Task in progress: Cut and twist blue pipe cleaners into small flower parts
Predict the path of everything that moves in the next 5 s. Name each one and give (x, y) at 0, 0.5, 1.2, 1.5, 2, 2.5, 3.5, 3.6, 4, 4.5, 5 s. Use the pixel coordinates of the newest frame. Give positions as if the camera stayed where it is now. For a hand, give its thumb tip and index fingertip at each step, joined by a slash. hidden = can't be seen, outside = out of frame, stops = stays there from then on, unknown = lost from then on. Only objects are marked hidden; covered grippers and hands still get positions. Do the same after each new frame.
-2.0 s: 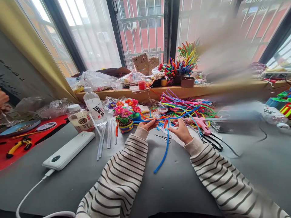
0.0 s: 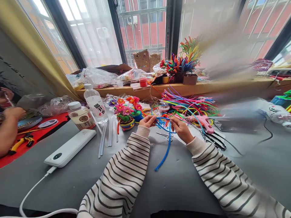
blue pipe cleaner: (164, 127) (163, 129) (160, 125) (160, 126) (161, 123) (160, 123) (158, 121) (158, 121) (157, 121) (157, 120) (149, 119)
left hand: (156, 117)/(156, 117) (156, 119)/(155, 116) (154, 116)/(152, 116) (152, 116)/(150, 116) (152, 116)/(150, 116) (151, 115)/(150, 115) (160, 119)/(160, 123) (160, 119)/(160, 123) (158, 119)/(158, 122) (156, 117)/(157, 120) (153, 113)/(155, 117)
right hand: (171, 121)/(167, 120) (170, 122)/(166, 120) (166, 129)/(166, 117) (164, 134)/(167, 117) (167, 129)/(166, 126) (168, 127)/(167, 129) (167, 128)/(168, 124) (167, 127)/(168, 125) (168, 126)/(169, 126) (167, 127)/(167, 127) (171, 132)/(168, 131)

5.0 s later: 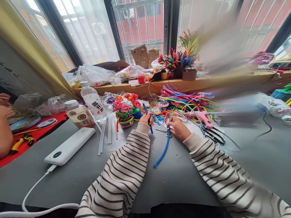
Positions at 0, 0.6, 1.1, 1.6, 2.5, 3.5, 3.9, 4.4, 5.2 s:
blue pipe cleaner: (147, 116) (163, 121) (162, 121) (158, 118) (147, 110) (141, 111) (141, 111) (141, 110) (151, 113)
blue pipe cleaner: (167, 145) (165, 131) (164, 126) (174, 124) (163, 118) (160, 116) (160, 115) (161, 117) (168, 119)
left hand: (151, 110)/(153, 114) (168, 130)/(165, 130) (167, 128)/(164, 130) (162, 124)/(159, 127) (155, 115)/(153, 113) (150, 112)/(148, 114) (150, 112)/(148, 114) (149, 112)/(148, 113) (157, 120)/(154, 120)
right hand: (170, 128)/(167, 128) (173, 119)/(170, 118) (173, 116)/(174, 115) (179, 111)/(179, 111) (172, 118)/(171, 118) (172, 121)/(170, 116) (172, 120)/(170, 118) (173, 120)/(170, 120) (177, 113)/(178, 114)

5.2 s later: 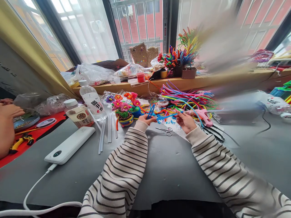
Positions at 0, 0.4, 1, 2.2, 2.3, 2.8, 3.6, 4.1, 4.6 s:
blue pipe cleaner: (151, 112) (156, 114) (154, 112) (153, 118) (153, 119) (152, 115) (153, 114) (153, 114) (156, 114)
blue pipe cleaner: (167, 117) (167, 119) (167, 116) (159, 106) (159, 106) (162, 117) (162, 117) (165, 114) (166, 114)
right hand: (177, 111)/(178, 113) (179, 110)/(178, 112) (179, 110)/(180, 113) (172, 115)/(170, 112) (171, 116)/(169, 113) (168, 118)/(166, 115) (163, 123)/(162, 126) (164, 121)/(164, 122) (165, 121)/(165, 122)

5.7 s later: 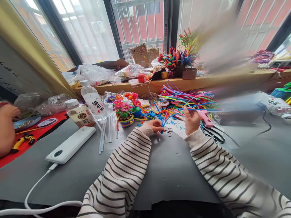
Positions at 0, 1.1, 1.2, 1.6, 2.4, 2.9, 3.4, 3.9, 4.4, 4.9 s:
blue pipe cleaner: (158, 117) (160, 112) (161, 113) (159, 113) (159, 112) (160, 112) (156, 116) (151, 111) stops
blue pipe cleaner: (165, 120) (163, 112) (165, 112) (166, 114) (165, 111) (167, 109) (168, 110) (168, 112) (163, 122) (165, 126)
light blue pipe cleaner: (197, 115) (197, 115) (197, 115) (197, 115) (197, 115) (197, 115) (197, 115) (197, 115) (197, 115) (191, 112)
left hand: (165, 130)/(161, 126) (164, 123)/(160, 122) (164, 125)/(160, 124) (165, 127)/(159, 126) (164, 122)/(161, 121) (166, 125)/(163, 122) (164, 120)/(160, 120) (158, 116)/(154, 115) (159, 118)/(156, 119) (159, 117)/(154, 121)
right hand: (186, 109)/(184, 109) (164, 125)/(164, 123) (164, 125)/(165, 124) (164, 123)/(165, 123) (166, 119)/(165, 120) (165, 119)/(166, 120) (167, 117)/(165, 119) (171, 117)/(171, 120) (168, 121)/(170, 123) (196, 118)/(198, 121)

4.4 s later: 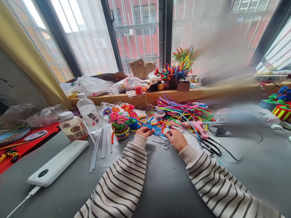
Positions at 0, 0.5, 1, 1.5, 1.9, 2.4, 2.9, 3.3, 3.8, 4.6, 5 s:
blue pipe cleaner: (146, 125) (147, 124) (146, 124) (145, 123) (146, 124) (146, 123) (145, 123) (144, 123) (145, 128) (154, 132) (158, 134)
blue pipe cleaner: (161, 134) (163, 138) (162, 138) (162, 137) (162, 137) (162, 138) (162, 138) (162, 138) (154, 133) (163, 138) (167, 141)
large black-handled scissors: (206, 144) (206, 144) (206, 144) (206, 144) (203, 143) (200, 141) (201, 135) (185, 133) (164, 126) (173, 125) (170, 125)
light blue pipe cleaner: (192, 125) (187, 124) (187, 110) (210, 122) (211, 123) (211, 123) hidden hidden hidden hidden hidden
left hand: (156, 130)/(153, 131) (156, 129)/(151, 133) (155, 129)/(151, 133) (154, 129)/(153, 129) (154, 129)/(152, 131) (154, 129)/(152, 131) (155, 129)/(152, 130) (154, 126)/(152, 127) (159, 132)/(159, 130) (166, 137)/(170, 140) (162, 135)/(164, 133)
right hand: (165, 133)/(167, 135) (192, 130)/(194, 132) (190, 115)/(190, 116) (202, 134)/(205, 137) (209, 148)/(207, 147) (201, 146)/(205, 146) (201, 134)/(200, 138) (190, 140)/(187, 138) (162, 133)/(165, 133) (168, 132)/(173, 130) (167, 134)/(170, 131)

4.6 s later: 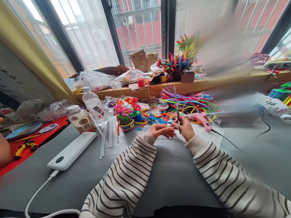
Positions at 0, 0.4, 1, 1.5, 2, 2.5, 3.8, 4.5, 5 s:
blue pipe cleaner: (157, 124) (161, 125) (165, 133) (163, 125) (150, 113) (145, 111) (154, 112) (155, 114) (158, 114)
large black-handled scissors: (178, 113) (174, 114) (180, 113) (181, 110) (168, 121) (162, 128) (167, 120) (169, 121) (171, 120)
left hand: (170, 127)/(174, 131) (165, 126)/(167, 125) (171, 128)/(169, 128) (165, 125)/(166, 125) (150, 116)/(151, 113) (145, 115)/(146, 112) (152, 117)/(154, 114) (154, 117)/(156, 116) (157, 122)/(160, 120)
right hand: (171, 123)/(176, 121) (170, 125)/(174, 123) (173, 121)/(177, 121) (174, 120)/(177, 120) (180, 131)/(170, 133) (179, 138)/(167, 142) (179, 129)/(172, 136) (178, 127)/(175, 135) (180, 126)/(178, 134)

